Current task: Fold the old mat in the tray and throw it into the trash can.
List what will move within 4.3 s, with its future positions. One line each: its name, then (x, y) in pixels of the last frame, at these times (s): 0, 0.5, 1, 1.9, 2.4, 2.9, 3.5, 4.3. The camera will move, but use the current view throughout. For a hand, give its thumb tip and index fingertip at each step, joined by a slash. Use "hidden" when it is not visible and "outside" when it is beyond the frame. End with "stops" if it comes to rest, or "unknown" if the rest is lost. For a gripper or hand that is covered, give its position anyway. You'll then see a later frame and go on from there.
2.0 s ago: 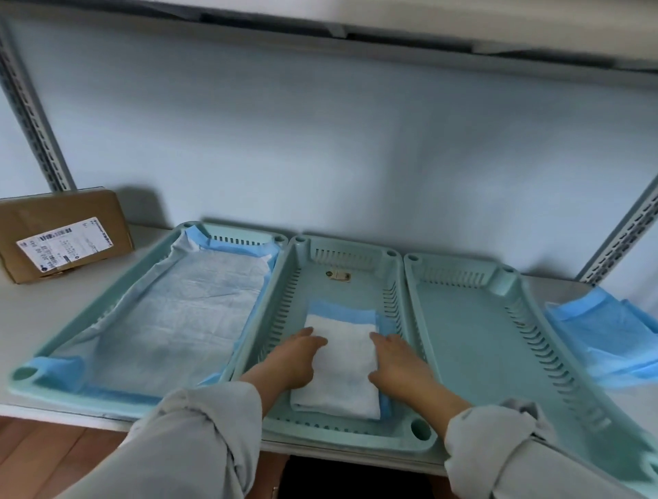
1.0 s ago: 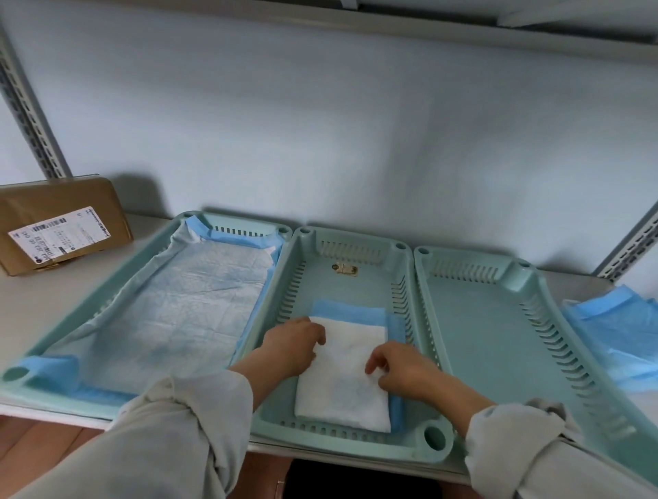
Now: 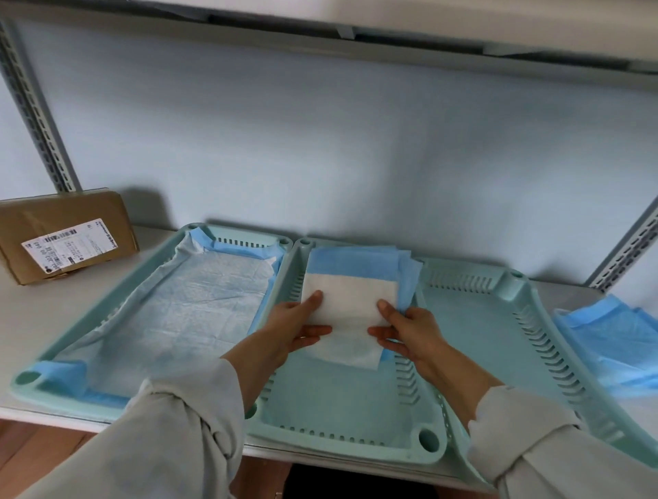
white absorbent mat with blue border: (355, 303) (348, 344) (350, 324) (359, 361) (358, 361) (356, 354) (375, 382) outside
left hand: (324, 292)/(320, 304) (317, 345)/(304, 363) (336, 336)/(327, 334) (343, 366)/(361, 336) (346, 375)/(353, 340) (336, 367)/(346, 341) (346, 373)/(343, 349) outside/(315, 491)
right hand: (376, 301)/(379, 309) (370, 359)/(377, 360) (362, 342)/(371, 344) (373, 361)/(392, 304) (363, 393)/(354, 343) (362, 364)/(356, 348) (391, 363)/(395, 351) (391, 480)/(386, 468)

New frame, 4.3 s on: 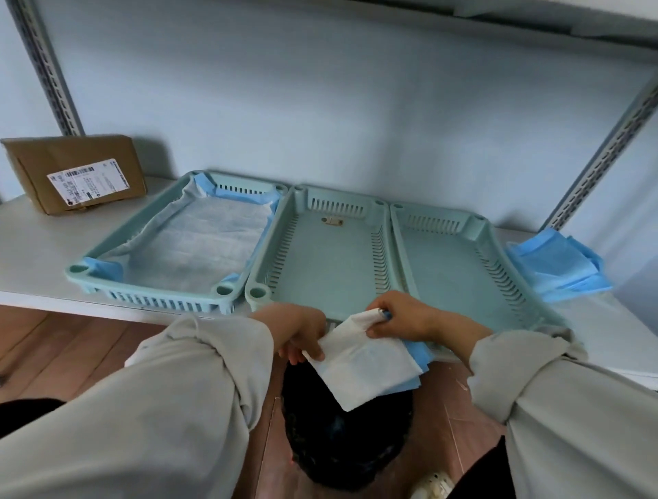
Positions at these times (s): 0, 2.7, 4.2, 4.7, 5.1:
white absorbent mat with blue border: (365, 360) (318, 402) hidden hidden hidden
white absorbent mat with blue border: (195, 237) (195, 237) (198, 245) (193, 230) (205, 258)
left hand: (320, 355)/(311, 351) (252, 321)/(253, 338) (227, 285)/(224, 282) (217, 245)/(218, 248) (161, 227)/(163, 225)
right hand: (368, 332)/(364, 328) (285, 342)/(280, 342) (250, 256)/(244, 253) (229, 219)/(251, 229) (233, 236)/(250, 224)

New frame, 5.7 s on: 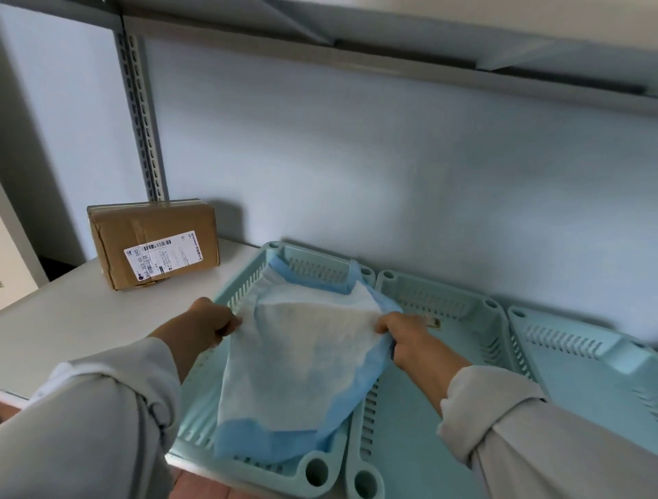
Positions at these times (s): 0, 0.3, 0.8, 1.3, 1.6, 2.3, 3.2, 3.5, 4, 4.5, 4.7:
white absorbent mat with blue border: (303, 355) (311, 373) (371, 374) (434, 393) (482, 337) (508, 433) (480, 441) (455, 440) (445, 437) stops
left hand: (233, 328)/(226, 326) (266, 297)/(253, 314) (292, 257)/(290, 268) (351, 266)/(337, 279) (400, 231)/(389, 239) (403, 420)/(383, 411) (483, 496)/(497, 482) (414, 388)/(416, 408) (403, 440)/(443, 399) outside/(441, 429) outside/(443, 430)
right hand: (374, 333)/(384, 324) (379, 314)/(380, 325) (445, 320)/(460, 330) (505, 328)/(522, 339) (589, 261)/(592, 271) (592, 463)/(602, 461) (538, 439)/(518, 425) (441, 427)/(428, 433) (470, 494)/(446, 468) outside/(447, 455) outside/(451, 460)

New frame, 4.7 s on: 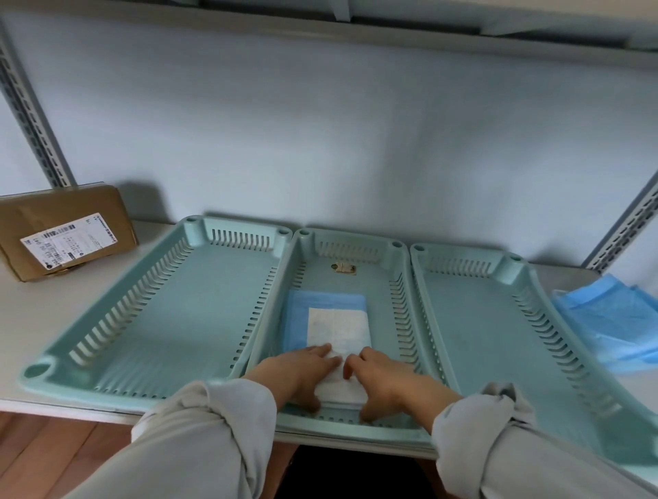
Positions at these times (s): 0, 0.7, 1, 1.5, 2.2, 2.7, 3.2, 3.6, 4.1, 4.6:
white absorbent mat with blue border: (329, 348) (341, 345) (338, 338) (339, 338) (339, 347) (340, 344) (391, 373) (388, 474) outside outside
left hand: (316, 404)/(342, 348) (325, 325)/(316, 331) (315, 310)/(301, 296) (335, 343)/(341, 319) (336, 358)/(327, 307) (352, 292)/(350, 298) (359, 348)/(358, 334) (337, 462)/(357, 441) outside/(334, 483) (306, 464)/(320, 457)
right hand: (361, 412)/(346, 369) (372, 356)/(368, 351) (368, 335)/(372, 339) (346, 339)/(338, 326) (359, 341)/(368, 340) (366, 287)/(370, 284) (389, 352)/(393, 334) (396, 458)/(384, 435) outside outside

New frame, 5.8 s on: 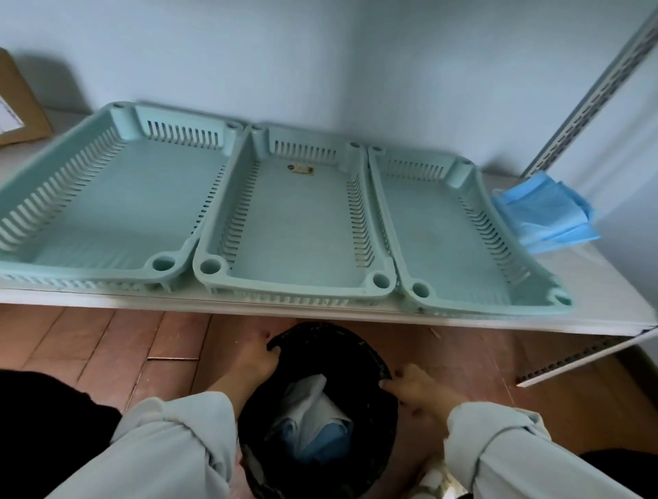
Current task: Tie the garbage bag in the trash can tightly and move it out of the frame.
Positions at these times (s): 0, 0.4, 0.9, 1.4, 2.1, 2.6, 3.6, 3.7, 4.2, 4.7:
black garbage bag with red drawstring: (319, 412) (320, 404) (312, 403) (308, 403) (322, 392) (323, 394) (325, 376) (326, 377) (324, 375) (319, 377)
left hand: (276, 345)/(268, 334) (239, 420)/(244, 427) (227, 391)/(229, 408) (235, 364)/(230, 381) (265, 392)/(241, 378) (253, 385)/(244, 388) (292, 359)/(289, 356) (287, 358)/(291, 351) (297, 341)/(290, 327) (309, 324)/(312, 326)
right hand: (376, 380)/(393, 381) (377, 349)/(381, 362) (390, 380)/(390, 378) (398, 408)/(403, 411) (399, 417)/(409, 403) (391, 403)/(402, 402) (376, 378)/(386, 379) (374, 368)/(381, 374) (351, 356)/(348, 360) (334, 362)/(348, 358)

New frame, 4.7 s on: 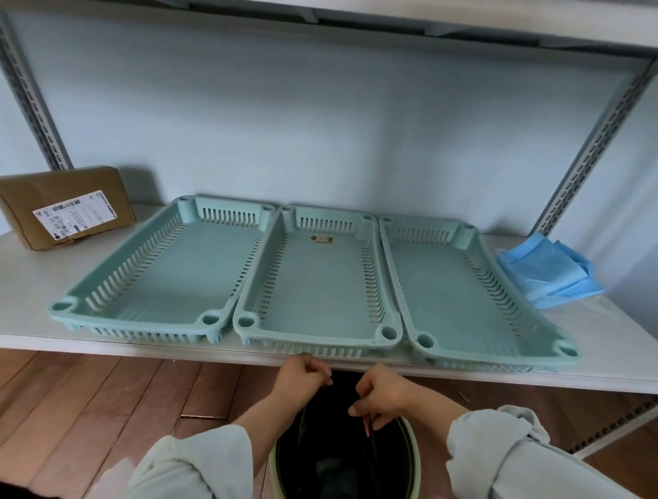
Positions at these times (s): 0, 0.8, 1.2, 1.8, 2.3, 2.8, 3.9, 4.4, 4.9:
black garbage bag with red drawstring: (342, 440) (346, 451) (340, 445) (337, 449) (332, 456) (343, 455) (348, 459) (353, 467) (348, 449)
left hand: (327, 373)/(329, 375) (341, 348)/(352, 345) (340, 302)/(353, 303) (359, 328)/(370, 310) (375, 320)/(378, 337) (355, 310)/(353, 316) (361, 361)/(370, 385) (398, 395)/(394, 378) (361, 377)/(361, 380)
right hand: (350, 410)/(362, 405) (376, 400)/(372, 396) (349, 342)/(341, 337) (358, 312)/(352, 302) (360, 288)/(360, 295) (355, 343)/(345, 358) (353, 391)/(347, 388) (346, 357)/(351, 332) (367, 377)/(362, 357)

